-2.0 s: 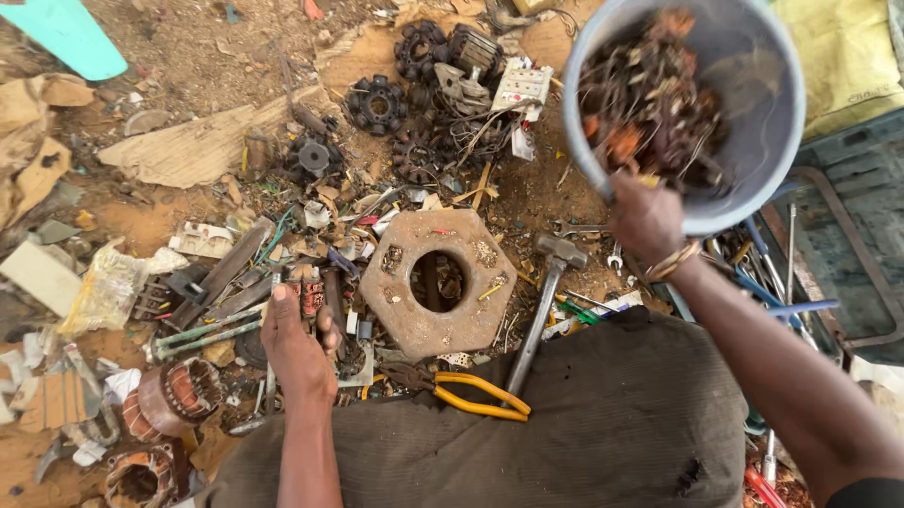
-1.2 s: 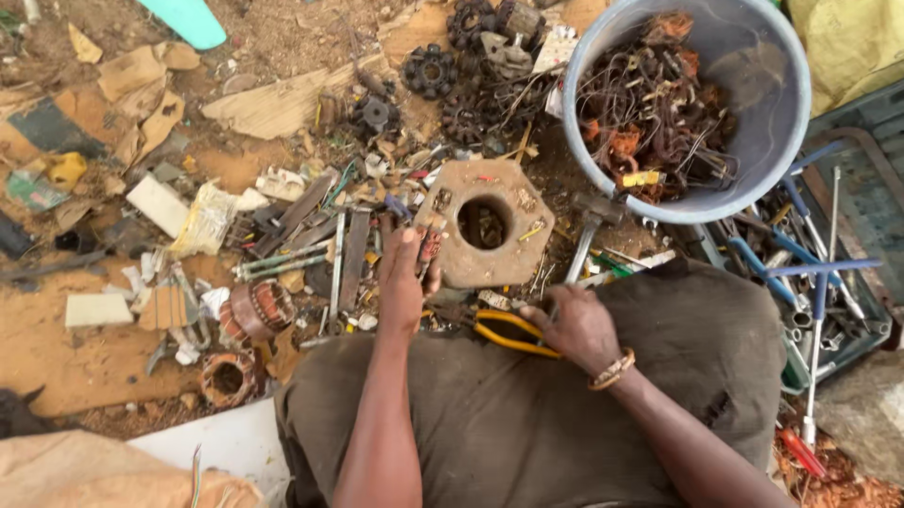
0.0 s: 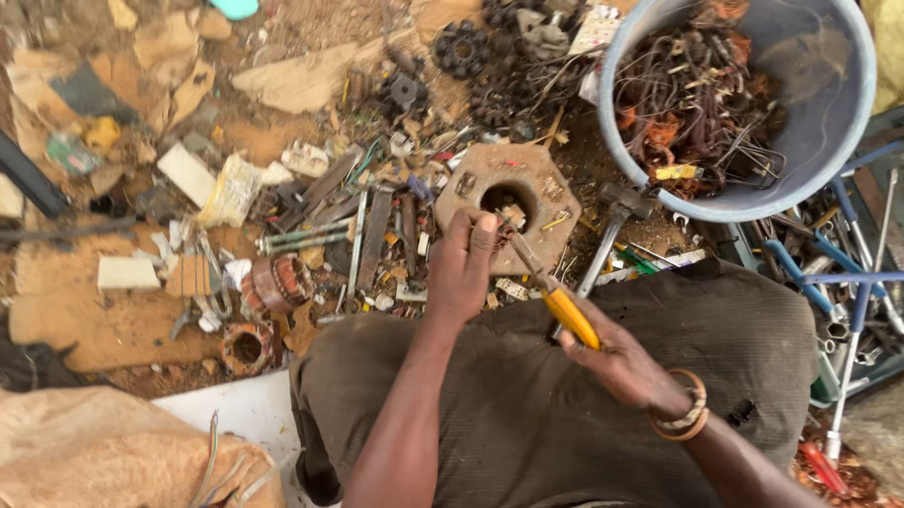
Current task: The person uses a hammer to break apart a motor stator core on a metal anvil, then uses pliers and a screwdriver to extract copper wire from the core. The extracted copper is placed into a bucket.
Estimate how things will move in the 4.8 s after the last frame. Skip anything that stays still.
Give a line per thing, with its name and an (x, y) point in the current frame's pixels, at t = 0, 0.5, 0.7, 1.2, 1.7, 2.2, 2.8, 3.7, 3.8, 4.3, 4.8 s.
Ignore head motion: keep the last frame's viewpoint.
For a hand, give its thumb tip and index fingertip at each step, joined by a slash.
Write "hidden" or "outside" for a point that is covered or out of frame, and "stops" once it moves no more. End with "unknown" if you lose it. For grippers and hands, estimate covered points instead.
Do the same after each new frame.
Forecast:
yellow-handled pliers: (554, 294) (691, 202) (712, 189) (723, 199) (732, 189) (730, 178) (699, 204) (688, 196) stops
small copper-wound stator piece: (504, 222) (681, 111) (721, 96) (687, 113) (744, 91) (745, 83) (691, 117) (691, 115) (709, 115) (725, 102) (748, 109)
left hand: (488, 222)/(492, 230) (696, 104)/(658, 115) (736, 74)/(694, 93) (719, 76)/(672, 84) (744, 105)/(736, 61) (764, 72)/(724, 90) (704, 102)/(677, 107) (699, 125)/(695, 109) (716, 127)/(712, 101) (733, 121)/(718, 102) (752, 121)/(746, 88)
right hand: (561, 340)/(555, 286) (657, 243)/(661, 198) (669, 225)/(667, 182) (675, 225)/(691, 190) (693, 218)/(690, 182) (690, 208)/(690, 181) (674, 227)/(666, 205) (708, 201)/(693, 213) (774, 163)/(776, 149) (762, 97)/(728, 101) (783, 92)/(752, 99)

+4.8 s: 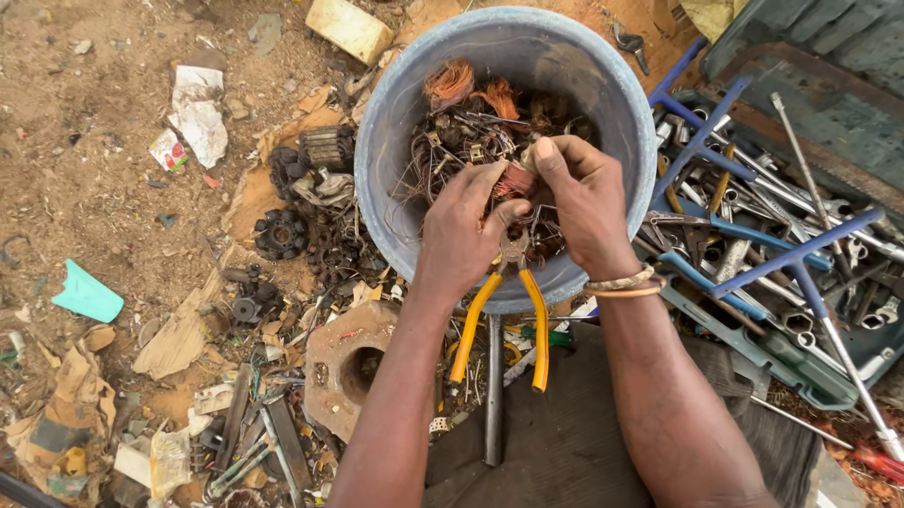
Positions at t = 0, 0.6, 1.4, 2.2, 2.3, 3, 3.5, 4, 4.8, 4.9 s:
left hand: (521, 197)/(502, 160) (494, 169)/(515, 178) (489, 152)/(495, 146) (467, 135)/(466, 134) (477, 139)/(477, 135) (475, 167)/(487, 143) (510, 174)/(504, 150) (512, 176)/(508, 157) (498, 164)/(505, 165) (499, 165)/(506, 166)
right hand: (538, 145)/(523, 156) (533, 157)/(520, 157) (538, 148)/(531, 154) (530, 154)/(523, 155) (534, 155)/(533, 144) (532, 148)/(529, 158) (523, 152)/(518, 159) (515, 155)/(514, 153) stops

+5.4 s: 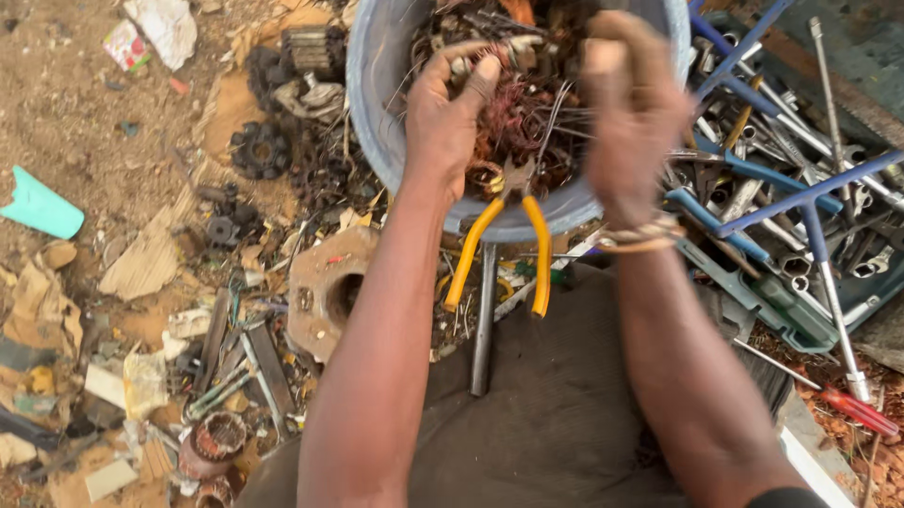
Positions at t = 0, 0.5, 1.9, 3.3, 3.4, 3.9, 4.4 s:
small copper-wound stator piece: (487, 56) (468, 102) (469, 93) (492, 110) (498, 110) (510, 94) (583, 136)
yellow-shafted screwdriver with green handle: (551, 277) (551, 277) (612, 248) (560, 203) (559, 203) (572, 192) (654, 36)
left hand: (497, 63)/(493, 49) (468, 65)/(469, 73) (471, 84)/(476, 81) (487, 85)/(486, 106) (487, 86)/(486, 108) (505, 81)/(500, 99) (582, 112)/(569, 120)
right hand: (602, 51)/(606, 24) (569, 332)/(560, 321) (635, 258)/(636, 247) (571, 248)/(570, 207) (565, 246)/(567, 205) (577, 243)/(576, 193) (673, 95)/(654, 45)

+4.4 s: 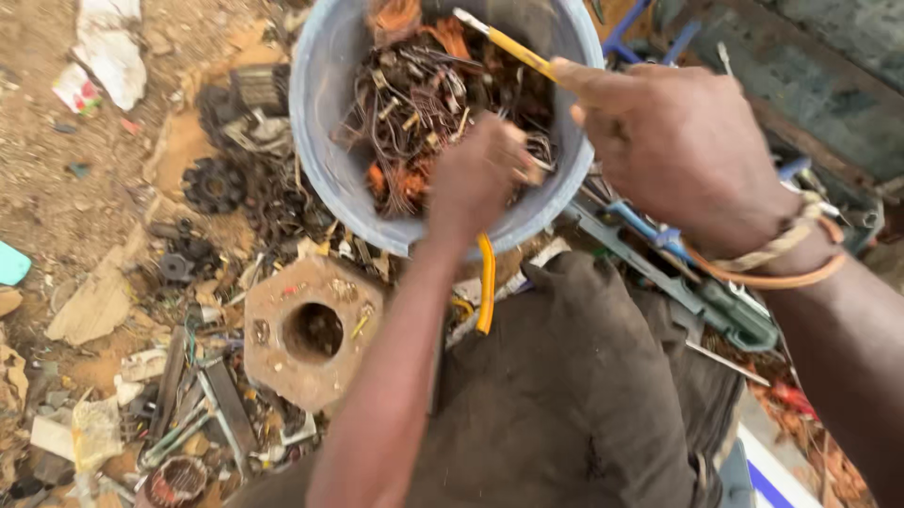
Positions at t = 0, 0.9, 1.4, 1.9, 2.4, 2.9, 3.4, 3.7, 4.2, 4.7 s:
small copper-wound stator piece: (520, 159) (452, 161) (441, 151) (444, 160) (448, 166) (448, 141) (444, 133) (435, 140) stops
yellow-shafted screwdriver with green handle: (554, 71) (530, 230) (500, 243) (530, 236) (518, 241) (491, 244) (520, 223) (517, 229) (513, 228) (517, 210)
left hand: (516, 137)/(506, 145) (430, 128)/(436, 152) (423, 118)/(424, 139) (425, 123)/(435, 151) (429, 131)/(435, 155) (415, 110)/(424, 133) (435, 122)/(434, 130) (458, 146)/(443, 119) (472, 152)/(459, 120) (466, 157)/(455, 119)
right hand: (580, 121)/(558, 78) (551, 263)/(540, 228) (514, 262)/(497, 230) (560, 270)/(541, 226) (534, 272)/(523, 234) (507, 268)/(496, 229) (523, 262)/(526, 217) (521, 261)/(519, 218) (516, 262)/(518, 219) (540, 258)/(517, 208)

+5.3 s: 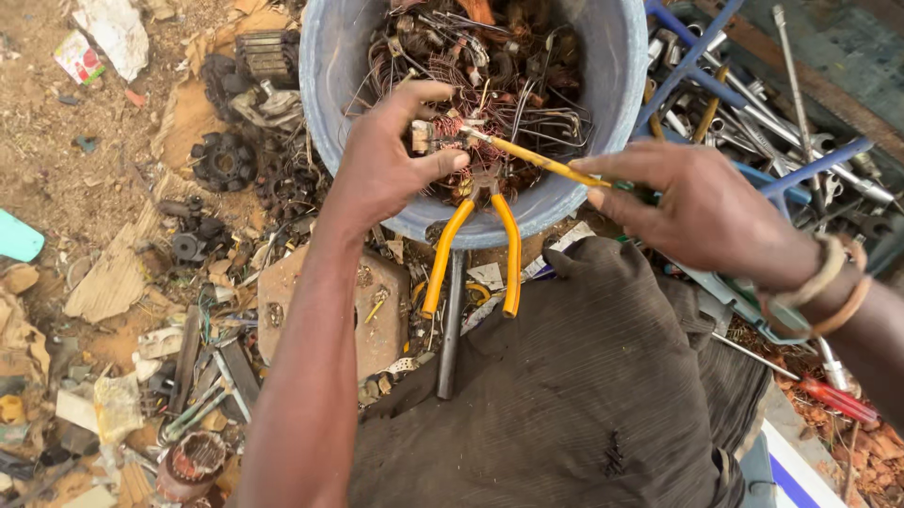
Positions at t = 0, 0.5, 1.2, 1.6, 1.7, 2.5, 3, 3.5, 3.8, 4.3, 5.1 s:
small copper-wound stator piece: (441, 133) (442, 98) (447, 125) (446, 121) (447, 120) (442, 138) (450, 127) (450, 131) (450, 135) (450, 128) (463, 131)
yellow-shafted screwdriver with green handle: (576, 175) (531, 190) (545, 195) (525, 215) (522, 222) (555, 197) (528, 215) (547, 213) (557, 201) (525, 203) (553, 214)
left hand: (467, 155)/(454, 106) (458, 75)/(449, 105) (444, 68)/(460, 92) (435, 71)/(452, 86) (438, 71)/(455, 99) (441, 92)/(450, 108) (441, 86)/(456, 99) (430, 82)/(463, 117) (425, 79)/(468, 127) (426, 96)/(464, 115) (432, 97)/(478, 112)
right hand: (589, 199)/(564, 156) (546, 239)/(540, 181) (563, 229)/(552, 183) (538, 248)/(531, 206) (534, 254)/(522, 215) (594, 241)/(559, 190) (538, 253)/(534, 207) (570, 252)/(560, 213) (598, 247)/(566, 196) (548, 250)/(538, 206) (566, 264)/(561, 215)

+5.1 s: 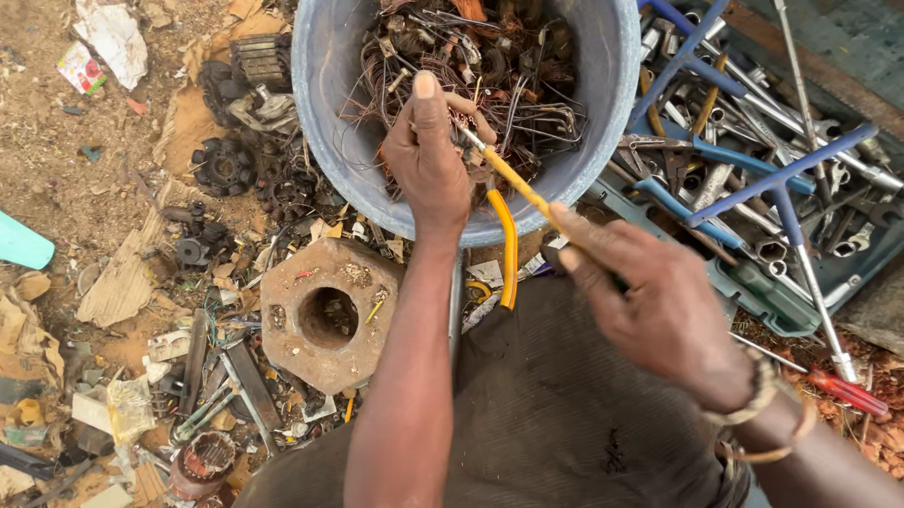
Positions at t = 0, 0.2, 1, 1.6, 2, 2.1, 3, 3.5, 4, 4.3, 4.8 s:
small copper-wound stator piece: (456, 130) (448, 133) (441, 134) (456, 128) (432, 130) (424, 135) (449, 112) (443, 111) (446, 117) (450, 108) (443, 118)
yellow-shafted screwdriver with green handle: (548, 212) (550, 203) (538, 220) (515, 239) (531, 222) (540, 230) (523, 215) (537, 221) (522, 221) (521, 236) (543, 211)
left hand: (423, 97)/(471, 111) (422, 103)/(469, 120) (395, 99)/(463, 116) (409, 106)/(469, 109) (361, 107)/(448, 111) (346, 107)/(445, 114) (403, 100)/(480, 102) (391, 93)/(469, 104) (402, 106)/(473, 116) (405, 108)/(479, 107) (386, 91)/(466, 107)
right hand: (562, 262)/(556, 213) (581, 248)/(559, 206) (561, 268)/(550, 225) (518, 265)/(514, 219) (552, 276)/(550, 222) (557, 279)/(555, 226) (537, 271)/(539, 217) (556, 277)/(548, 228) (543, 283)/(532, 229) (527, 280)/(529, 229) (567, 270)/(553, 220)

